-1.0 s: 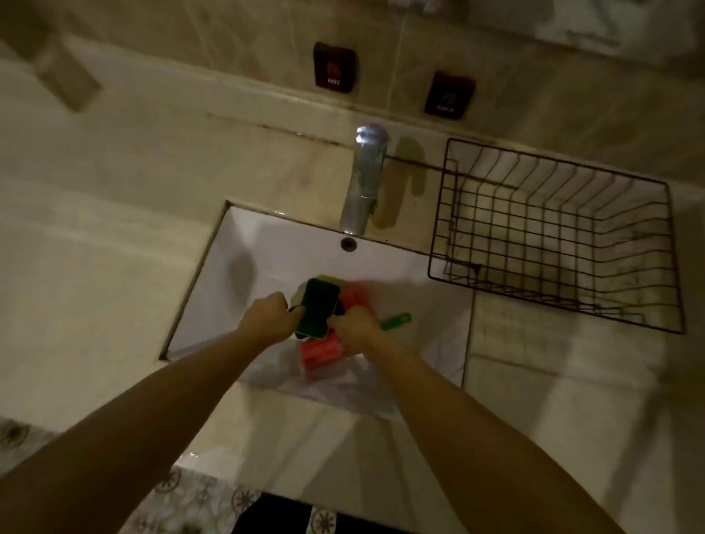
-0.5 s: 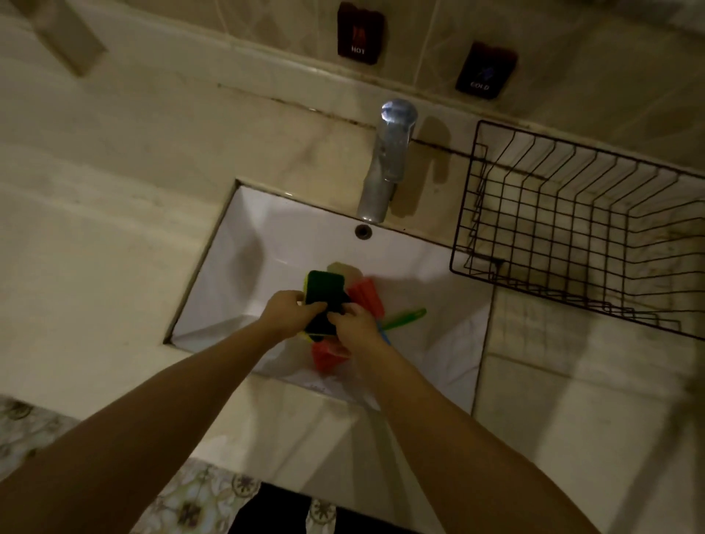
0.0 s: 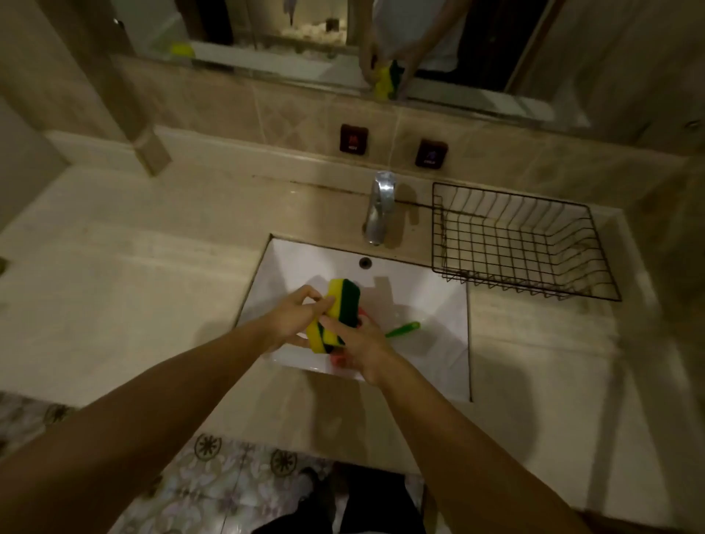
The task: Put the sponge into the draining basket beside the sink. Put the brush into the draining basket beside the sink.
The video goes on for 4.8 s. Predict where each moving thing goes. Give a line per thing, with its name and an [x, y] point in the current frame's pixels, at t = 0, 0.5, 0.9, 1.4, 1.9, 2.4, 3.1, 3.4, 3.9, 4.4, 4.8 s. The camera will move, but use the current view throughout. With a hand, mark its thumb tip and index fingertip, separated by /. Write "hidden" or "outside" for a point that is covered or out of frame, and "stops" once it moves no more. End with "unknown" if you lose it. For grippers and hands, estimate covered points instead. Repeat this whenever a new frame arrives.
yellow and green sponge: [344, 305] [462, 302] [491, 226] [464, 221] [458, 225] [469, 224] stops
yellow and green sponge: [321, 334] [415, 293] [463, 272] [491, 247] [484, 249] [478, 227] [464, 216] [470, 212] stops
red sponge brush with blue handle: [383, 335] [383, 335] [383, 335] [383, 335] [383, 335] [383, 335] [383, 335] [383, 335] [383, 335] [382, 347] [405, 333]
red sponge brush with green handle: [380, 338] [380, 338] [380, 338] [380, 338] [380, 338] [380, 338] [380, 338] [380, 338] [380, 338] [369, 362] [371, 366]
left hand: [335, 296]/[325, 307] [402, 285]/[419, 271] [463, 270]/[469, 260] [496, 252]/[487, 236] [483, 258]/[479, 235] [486, 240]/[466, 213] [437, 227]/[427, 216] [427, 231]/[421, 240] [394, 340]/[392, 334] [403, 340]/[399, 350] [392, 357]/[389, 361]
right hand: [317, 317]/[331, 319] [444, 322]/[462, 301] [481, 250]/[494, 228] [466, 237]/[466, 224] [472, 213]/[477, 210] [486, 242]/[474, 217] [472, 227]/[473, 212] [470, 197]/[464, 187] [404, 335]/[398, 332] [402, 360]/[398, 364] [419, 349]/[415, 352]

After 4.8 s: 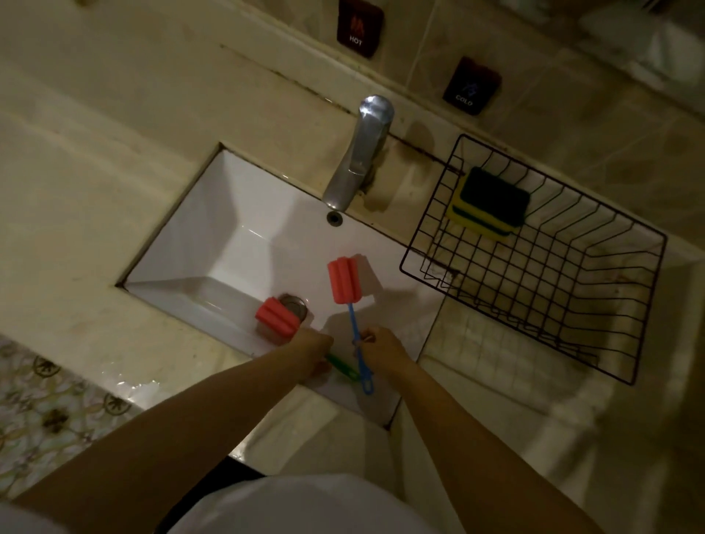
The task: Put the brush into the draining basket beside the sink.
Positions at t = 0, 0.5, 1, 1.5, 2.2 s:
red sponge brush with blue handle: [352, 319] [411, 261] [498, 269] [492, 251] hidden
red sponge brush with green handle: [306, 338] [359, 322] [447, 279] [446, 288] [523, 255]
left hand: [328, 341]/[325, 342] [384, 338]/[388, 332] [470, 302]/[479, 298] [467, 311]/[475, 307] [470, 312]/[486, 317]
right hand: [358, 345]/[353, 347] [428, 297]/[414, 298] [538, 296]/[523, 288] [534, 253]/[528, 259] [527, 257]/[515, 257]

